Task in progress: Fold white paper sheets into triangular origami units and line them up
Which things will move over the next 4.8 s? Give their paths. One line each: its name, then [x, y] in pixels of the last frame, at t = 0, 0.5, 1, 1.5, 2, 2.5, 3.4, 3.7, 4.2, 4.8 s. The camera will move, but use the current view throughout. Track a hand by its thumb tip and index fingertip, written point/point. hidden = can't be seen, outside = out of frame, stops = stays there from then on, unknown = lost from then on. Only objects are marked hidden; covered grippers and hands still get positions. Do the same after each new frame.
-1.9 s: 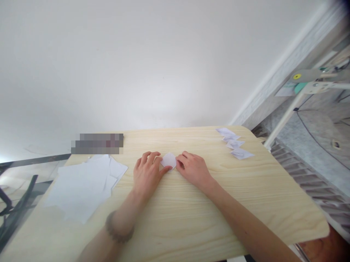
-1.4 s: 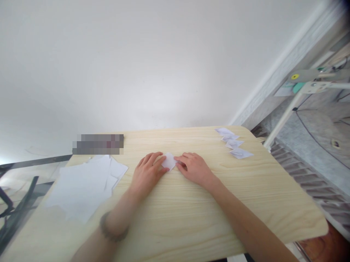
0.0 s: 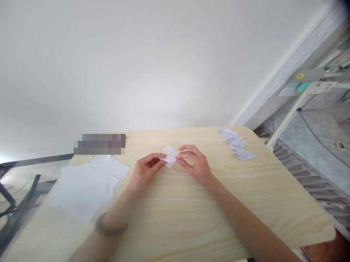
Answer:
white origami paper boat: [170, 156] [170, 161] [172, 163] [170, 163] [168, 166] [169, 165] [167, 173] [169, 166] [166, 163] [170, 159]
left hand: [165, 162]/[166, 157] [168, 166]/[170, 161] [168, 164]/[171, 158] [168, 162]/[172, 157] [170, 165]/[171, 163] [167, 161]/[173, 161] [168, 161]/[169, 172] [167, 160]/[172, 160] [164, 157]/[167, 160] [171, 166]/[170, 163]
right hand: [180, 160]/[176, 158] [178, 165]/[176, 160] [180, 161]/[178, 162] [179, 159]/[182, 158] [175, 163]/[176, 160] [177, 162]/[177, 168] [175, 168]/[182, 176] [177, 162]/[184, 172] [175, 167]/[179, 176] [176, 164]/[179, 167]

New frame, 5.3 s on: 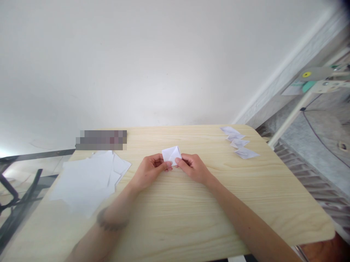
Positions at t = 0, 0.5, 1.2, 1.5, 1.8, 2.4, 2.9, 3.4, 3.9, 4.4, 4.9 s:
left hand: [172, 164]/[173, 164] [171, 165]/[172, 168] [169, 161]/[170, 160] [163, 158]/[167, 156] [164, 164]/[169, 162] [167, 162]/[167, 164] [166, 161]/[162, 165] [166, 161]/[169, 159] [169, 163]/[171, 162] stops
right hand: [177, 161]/[181, 170] [178, 163]/[184, 171] [181, 157]/[180, 155] [181, 159]/[178, 157] [181, 162]/[177, 161] [178, 160]/[177, 161] [176, 158]/[181, 163] [177, 160]/[181, 161] [178, 165]/[173, 160] [179, 162]/[172, 160] [178, 163]/[174, 162]

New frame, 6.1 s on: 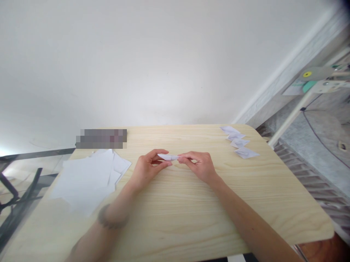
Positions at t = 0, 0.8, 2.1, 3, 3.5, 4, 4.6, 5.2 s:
left hand: [171, 163]/[168, 155] [170, 163]/[171, 159] [164, 158]/[169, 155] [168, 163]/[170, 153] [170, 157]/[172, 153] [172, 161]/[176, 154] [173, 165]/[177, 154] [168, 162]/[170, 152]
right hand: [181, 160]/[177, 159] [179, 165]/[178, 166] [178, 167]/[181, 170] [179, 168]/[184, 174] [180, 166]/[184, 173] [176, 170]/[184, 174] [177, 164]/[176, 157] [176, 161]/[176, 164]

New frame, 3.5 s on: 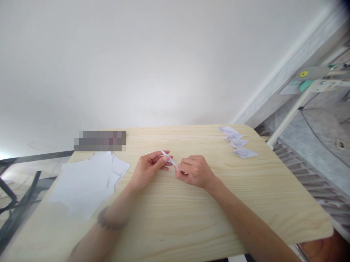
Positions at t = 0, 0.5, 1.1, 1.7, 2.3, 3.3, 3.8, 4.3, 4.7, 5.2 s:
left hand: [169, 159]/[171, 154] [171, 162]/[175, 155] [172, 167]/[176, 155] [167, 163]/[169, 154] [164, 156]/[170, 153] [169, 160]/[170, 159] [170, 161]/[170, 162] [172, 166]/[171, 166] [171, 164]/[169, 156] [172, 164]/[172, 157]
right hand: [179, 168]/[183, 174] [175, 171]/[183, 175] [176, 165]/[174, 158] [175, 162]/[176, 165] [179, 161]/[171, 158] [177, 159]/[176, 161] [176, 162]/[175, 164] [177, 159]/[175, 162] [176, 159]/[176, 156] [177, 160]/[172, 160]

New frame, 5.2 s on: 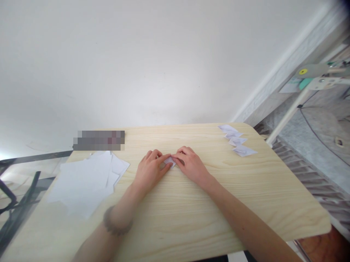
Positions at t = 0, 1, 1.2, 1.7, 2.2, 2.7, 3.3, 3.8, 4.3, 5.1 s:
left hand: [171, 163]/[171, 156] [170, 164]/[165, 162] [170, 164]/[165, 163] [168, 163]/[164, 159] [169, 163]/[165, 160] [169, 163]/[169, 154] [169, 163]/[167, 153] [170, 162]/[171, 159] [170, 161]/[171, 162] [175, 166]/[174, 165]
right hand: [176, 159]/[171, 159] [177, 162]/[175, 163] [177, 161]/[174, 159] [178, 160]/[176, 162] [180, 158]/[178, 159] [180, 157]/[174, 155] [175, 159]/[175, 154] [177, 159]/[176, 163] [175, 163]/[176, 167] [177, 159]/[179, 165]

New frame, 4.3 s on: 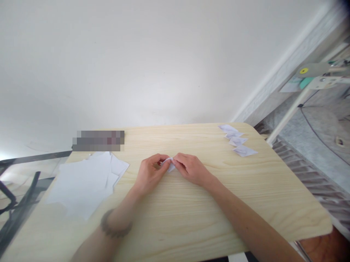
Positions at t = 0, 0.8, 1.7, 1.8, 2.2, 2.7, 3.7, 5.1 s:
white origami paper boat: [171, 164] [172, 161] [173, 165] [173, 165] [171, 165] [173, 160] [171, 161] [172, 156]
left hand: [170, 161]/[171, 162] [175, 166]/[175, 165] [172, 162]/[173, 160] [171, 162]/[172, 161] [170, 160]/[170, 161] [164, 157]/[165, 158] [168, 160]/[168, 158] [163, 154]/[164, 154]
right hand: [175, 163]/[176, 168] [177, 160]/[179, 165] [177, 163]/[174, 162] [177, 163]/[174, 163] [176, 161]/[173, 163] [179, 158]/[176, 160] [177, 161]/[172, 160] [184, 154]/[177, 152]

